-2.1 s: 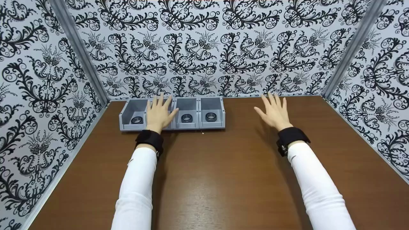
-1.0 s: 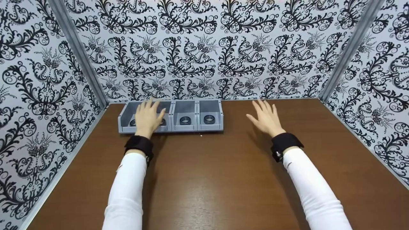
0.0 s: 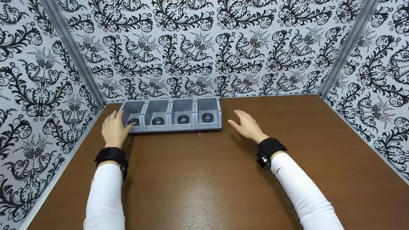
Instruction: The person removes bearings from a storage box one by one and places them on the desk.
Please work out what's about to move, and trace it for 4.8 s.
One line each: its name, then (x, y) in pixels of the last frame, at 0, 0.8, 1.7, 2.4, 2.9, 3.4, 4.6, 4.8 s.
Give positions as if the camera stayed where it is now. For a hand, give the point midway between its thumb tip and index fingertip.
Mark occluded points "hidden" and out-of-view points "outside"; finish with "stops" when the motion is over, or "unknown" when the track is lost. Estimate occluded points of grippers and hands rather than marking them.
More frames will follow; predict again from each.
gray four-compartment storage box: (170, 116) (170, 116) (169, 115) (169, 115) (169, 115) (171, 117) (185, 119) (188, 120)
black and silver ring bearing: (207, 118) (207, 118) (207, 118) (207, 118) (207, 117) (210, 119) (223, 122) (226, 122)
left hand: (128, 119) (121, 120) (120, 121) (117, 121) (118, 121) (120, 122) (133, 125) (135, 126)
right hand: (233, 117) (224, 118) (220, 116) (219, 116) (220, 116) (223, 117) (238, 121) (241, 122)

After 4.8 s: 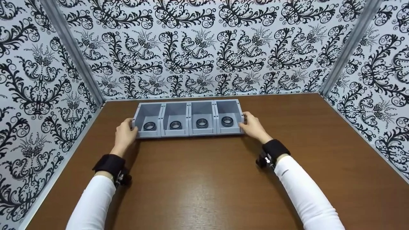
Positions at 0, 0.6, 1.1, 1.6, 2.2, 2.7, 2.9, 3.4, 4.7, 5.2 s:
gray four-compartment storage box: (189, 119) (197, 121) (203, 122) (209, 125) (213, 128) (215, 131) (216, 132) (217, 134) stops
black and silver ring bearing: (227, 121) (235, 124) (242, 125) (248, 127) (252, 130) (255, 133) (256, 134) (257, 136) stops
left hand: (135, 124) (143, 127) (150, 128) (154, 131) (158, 134) (159, 138) (159, 139) (160, 142) stops
right hand: (242, 121) (252, 123) (259, 124) (265, 126) (270, 129) (274, 133) (274, 134) (276, 135) stops

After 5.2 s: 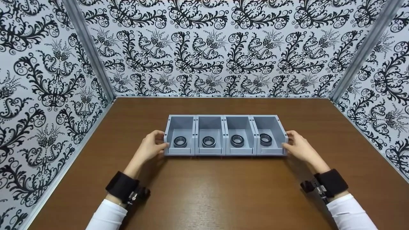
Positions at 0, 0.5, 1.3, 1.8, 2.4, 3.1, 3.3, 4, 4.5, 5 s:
right hand: (284, 141) (284, 141) (284, 136) (275, 134) (265, 134) (263, 137) stops

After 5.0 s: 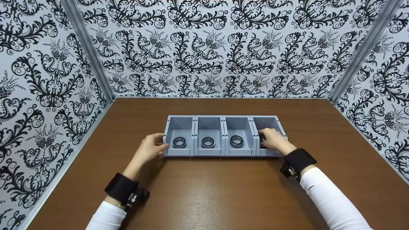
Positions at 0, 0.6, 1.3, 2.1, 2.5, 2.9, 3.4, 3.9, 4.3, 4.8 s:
black and silver ring bearing: (263, 138) (263, 138) (264, 135) (265, 131) (265, 128) (265, 127) (266, 126) (268, 126) (269, 128) (271, 131)
right hand: (260, 139) (260, 139) (262, 137) (262, 133) (263, 131) (262, 130) (263, 129) (264, 130) (265, 131) (267, 134)

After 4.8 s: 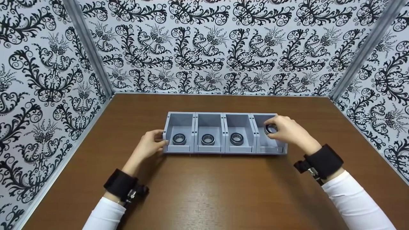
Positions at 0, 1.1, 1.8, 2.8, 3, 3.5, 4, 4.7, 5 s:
black and silver ring bearing: (272, 129) (274, 138) (278, 146) (279, 157) (279, 160) (279, 165) (280, 170) (279, 178) (278, 181)
right hand: (268, 131) (270, 140) (273, 147) (274, 159) (274, 161) (274, 167) (274, 174) (275, 183) (274, 186)

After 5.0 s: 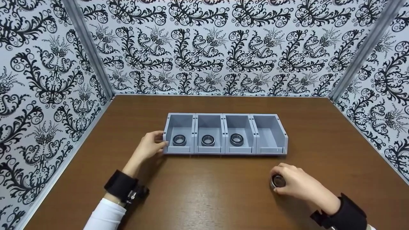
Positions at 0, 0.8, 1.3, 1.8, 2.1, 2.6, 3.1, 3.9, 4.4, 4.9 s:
right hand: (274, 187) (272, 189) (272, 190) (272, 190) (272, 190) (272, 190) (271, 190) (272, 183) (270, 173) (267, 164)

